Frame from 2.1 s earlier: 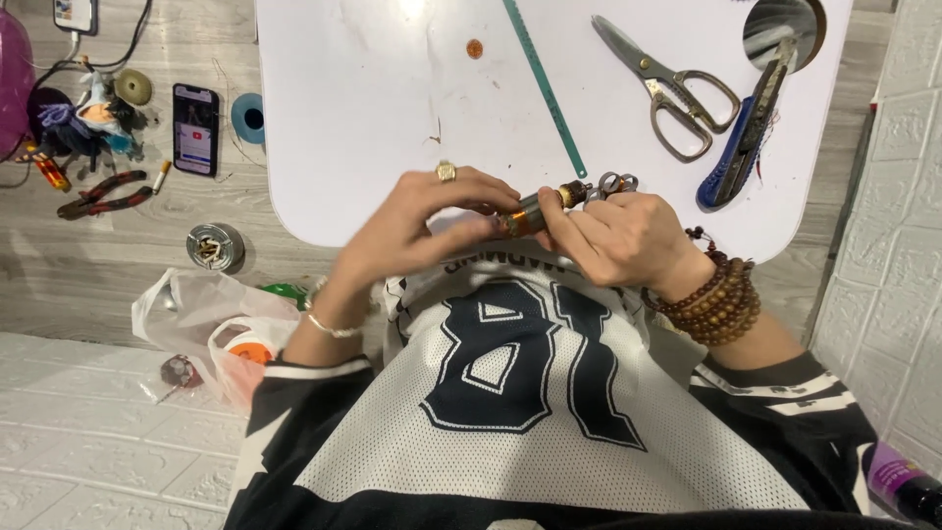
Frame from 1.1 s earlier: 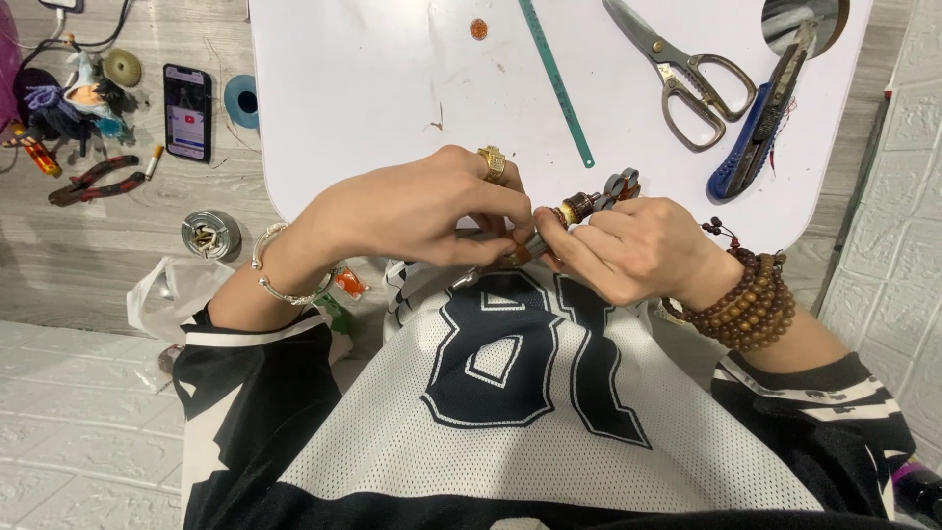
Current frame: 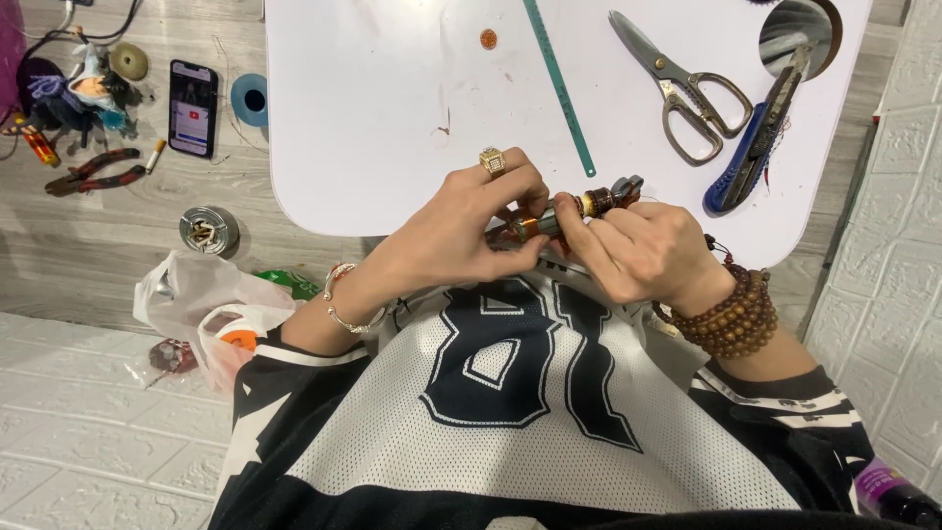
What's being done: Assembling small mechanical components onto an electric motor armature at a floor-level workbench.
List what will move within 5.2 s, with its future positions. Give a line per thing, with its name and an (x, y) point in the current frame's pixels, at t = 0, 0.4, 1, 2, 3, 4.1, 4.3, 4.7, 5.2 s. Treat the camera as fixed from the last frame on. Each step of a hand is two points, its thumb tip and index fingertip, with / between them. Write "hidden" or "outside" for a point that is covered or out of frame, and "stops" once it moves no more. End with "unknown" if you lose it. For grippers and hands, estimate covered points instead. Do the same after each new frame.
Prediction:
copper-wound motor armature: (549, 221) (547, 222) (540, 200) (541, 117) (548, 168) (547, 152) stops
left hand: (544, 242)/(542, 212) (543, 240)/(537, 214) (544, 216)/(537, 186) (532, 138)/(530, 105) (539, 190)/(540, 150) (534, 165)/(544, 116) (531, 169)/(531, 115) (494, 177)/(469, 112) (500, 200)/(479, 126)
right hand: (573, 223)/(554, 196) (572, 221)/(549, 198) (575, 205)/(555, 178) (559, 154)/(548, 147) (555, 146)/(552, 145) (550, 121)/(548, 120) stops

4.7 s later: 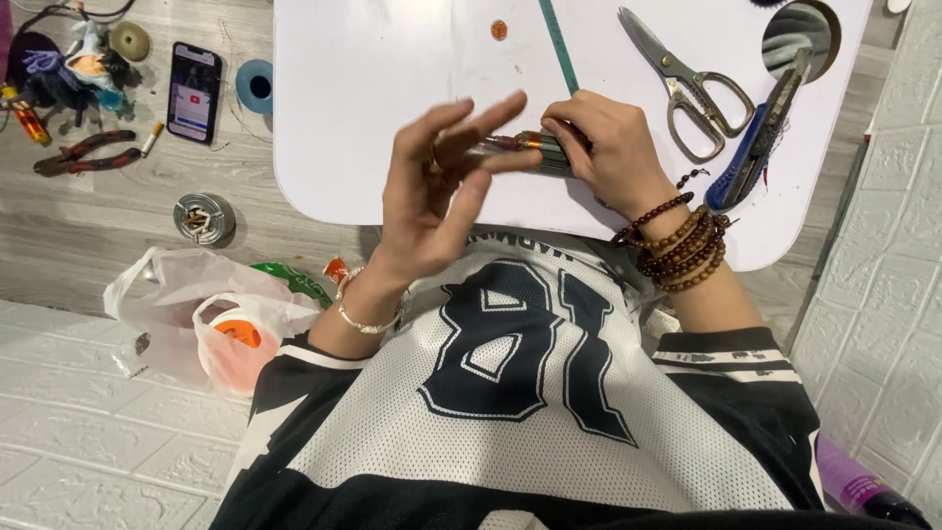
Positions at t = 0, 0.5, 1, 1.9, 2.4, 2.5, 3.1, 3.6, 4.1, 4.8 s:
copper-wound motor armature: (545, 150) (546, 151) (539, 146) (543, 186) (548, 206) (552, 207) (551, 223) (530, 242) (525, 230) (560, 202)
left hand: (494, 176)/(472, 108) (499, 199)/(481, 123) (481, 196)/(522, 164) (510, 236)/(528, 224) (518, 266)/(529, 245) (536, 234)/(533, 187) outside outside outside (556, 220)/(551, 183)
right hand: (548, 124)/(546, 120) (552, 123)/(545, 115) (546, 114)/(540, 111) (556, 156)/(550, 153) (559, 177)/(553, 174) (559, 176)/(554, 170) (560, 204)/(553, 199) (540, 222)/(535, 216) (535, 203)/(527, 197) (566, 174)/(563, 170)

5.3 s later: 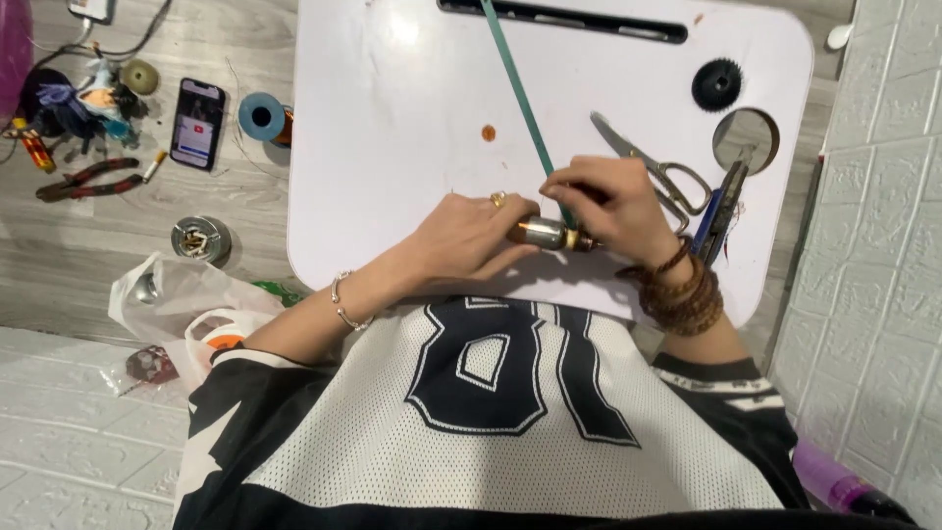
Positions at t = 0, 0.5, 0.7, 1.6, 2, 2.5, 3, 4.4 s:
copper-wound motor armature: (542, 233) (525, 145) (521, 145) (507, 133) (514, 144) (538, 208) (538, 207) (478, 114)
left hand: (534, 249)/(526, 213) (524, 162)/(536, 117) (512, 157)/(518, 129) (501, 153)/(508, 137) (503, 181)/(508, 135) (540, 218)/(526, 184) (531, 221)/(539, 166) (462, 133)/(482, 98)
right hand: (547, 187)/(545, 189) (533, 191)/(530, 195) (529, 196)/(524, 190) (545, 195)/(537, 186) (537, 203)/(534, 197) (554, 190)/(548, 186) (546, 191)/(540, 182) (557, 194)/(543, 185)

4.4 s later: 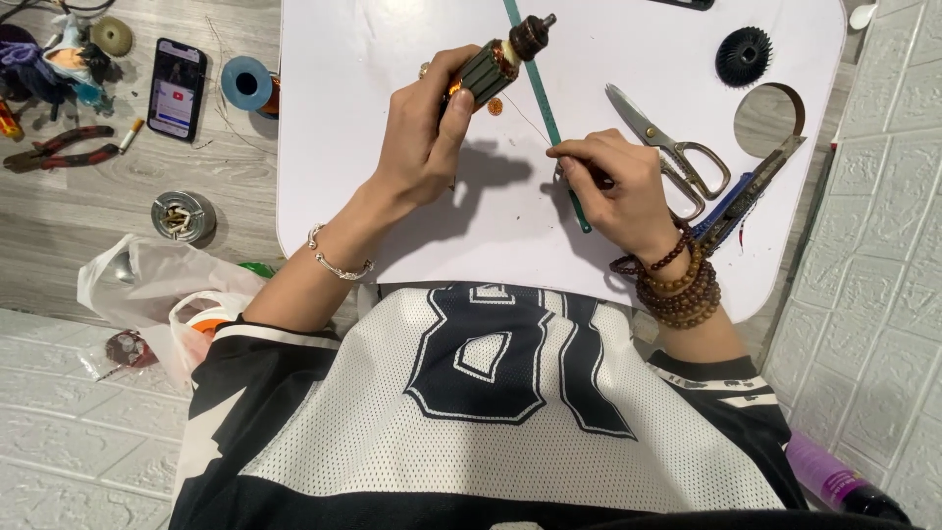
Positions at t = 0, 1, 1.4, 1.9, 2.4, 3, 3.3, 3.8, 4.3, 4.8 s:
copper-wound motor armature: (484, 72) (544, 176) (544, 180) (507, 101) (508, 93) (525, 105) (526, 110) (524, 107) (525, 113) (560, 201)
metal multi-ring spinner wrapped with copper wire: (583, 174) (596, 149) (602, 138) (563, 178) (559, 196) (553, 229) (547, 238) (537, 237) (553, 236) (589, 163)
left hand: (466, 94)/(488, 54) (549, 187)/(531, 141) (542, 199)/(535, 146) (506, 118)/(507, 87) (512, 114)/(505, 74) (520, 124)/(518, 76) (506, 129)/(509, 95) (510, 130)/(510, 95) (513, 141)/(513, 100) (543, 206)/(543, 175)
right hand: (565, 165)/(551, 156) (556, 143)/(559, 142) (556, 130)/(555, 136) (528, 186)/(530, 182) (533, 201)/(536, 136) (527, 225)/(542, 217) (516, 229)/(543, 220) (510, 234)/(536, 225) (532, 232)/(551, 222) (558, 170)/(575, 157)

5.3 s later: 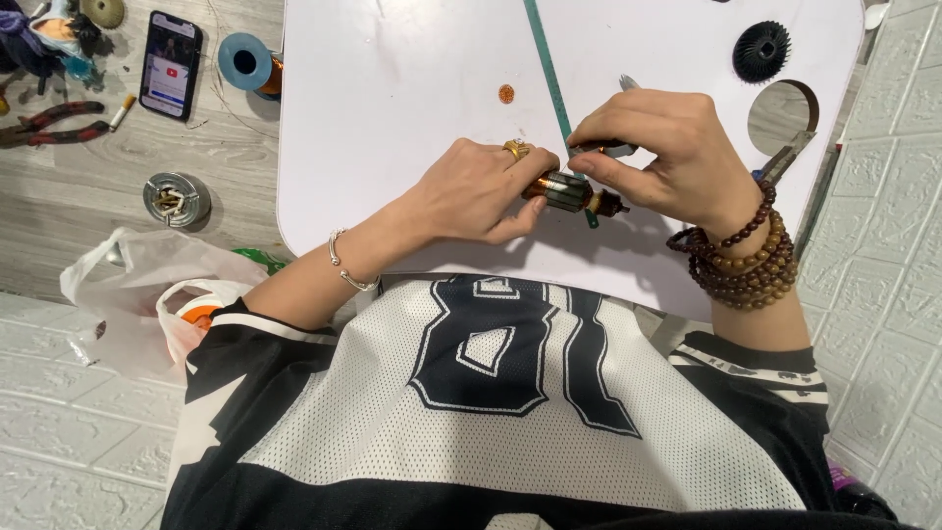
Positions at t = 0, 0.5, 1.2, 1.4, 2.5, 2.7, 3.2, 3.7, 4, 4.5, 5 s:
copper-wound motor armature: (564, 190) (562, 189) (550, 158) (542, 134) (549, 113) (545, 107) (547, 101) (553, 112) (559, 136) (534, 156) (530, 159)
metal multi-ring spinner wrapped with copper wire: (601, 149) (615, 138) (576, 159) (566, 165) (562, 165) (555, 168) (546, 180) (553, 206) (557, 193) (552, 165) (554, 173)
left hand: (536, 192)/(545, 166) (530, 195)/(544, 169) (531, 165)/(556, 130) (521, 140)/(538, 118) (538, 133)/(536, 94) (536, 127)/(533, 86) (538, 120)/(539, 79) (539, 132)/(554, 78) (539, 148)/(567, 109) (539, 168)/(562, 111) (533, 171)/(549, 133)
right hand: (573, 166)/(576, 145) (581, 148)/(583, 135) (559, 156)/(571, 164) (551, 177)/(551, 157) (548, 179)/(545, 142) (545, 176)/(582, 117) (533, 203)/(547, 157) (565, 216)/(559, 212) (571, 195)/(572, 210) (583, 161)/(580, 172) (581, 160)/(576, 148)

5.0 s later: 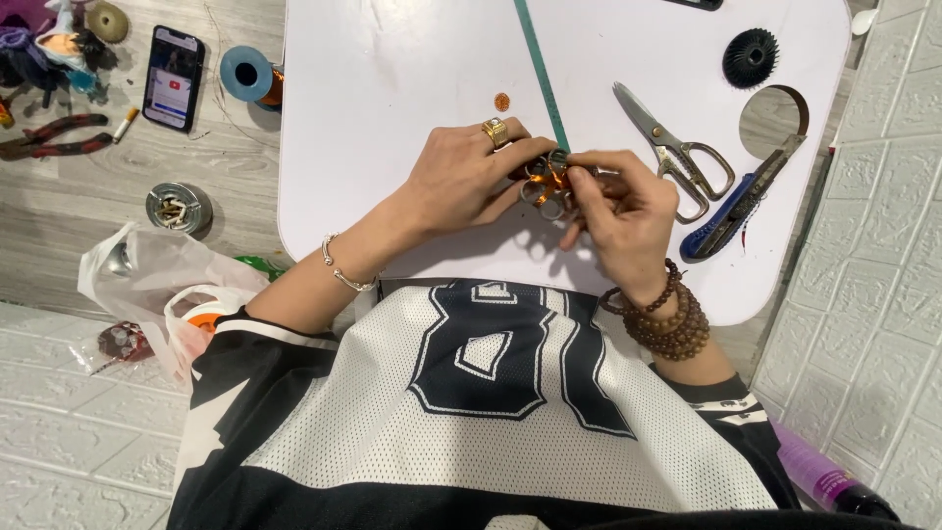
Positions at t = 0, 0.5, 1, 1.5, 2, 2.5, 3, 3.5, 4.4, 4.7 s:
copper-wound motor armature: (527, 169) (529, 163) (544, 176) (545, 179) (549, 190) (558, 206) (547, 183) (537, 132) (532, 118) (529, 112)
metal multi-ring spinner wrapped with copper wire: (551, 183) (561, 164) (571, 127) (569, 120) (586, 124) (571, 94) (554, 126) (545, 174) (533, 181) (536, 207)
left hand: (530, 181)/(545, 145) (538, 179)/(551, 131) (547, 192)/(526, 107) (547, 193)/(531, 109) (542, 198)/(550, 183) (549, 215)/(556, 192) (541, 203)/(555, 154) (534, 150)/(531, 96) (526, 135)/(518, 89) (523, 130)/(514, 83)
right hand: (576, 170)/(571, 159) (574, 167)/(586, 145) (574, 136)/(582, 118) (583, 125)/(578, 113) (606, 103)/(586, 95) (588, 83)/(582, 100) (564, 112)/(566, 107) (546, 178)/(534, 159) (546, 181)/(530, 169) (541, 211)/(527, 199)

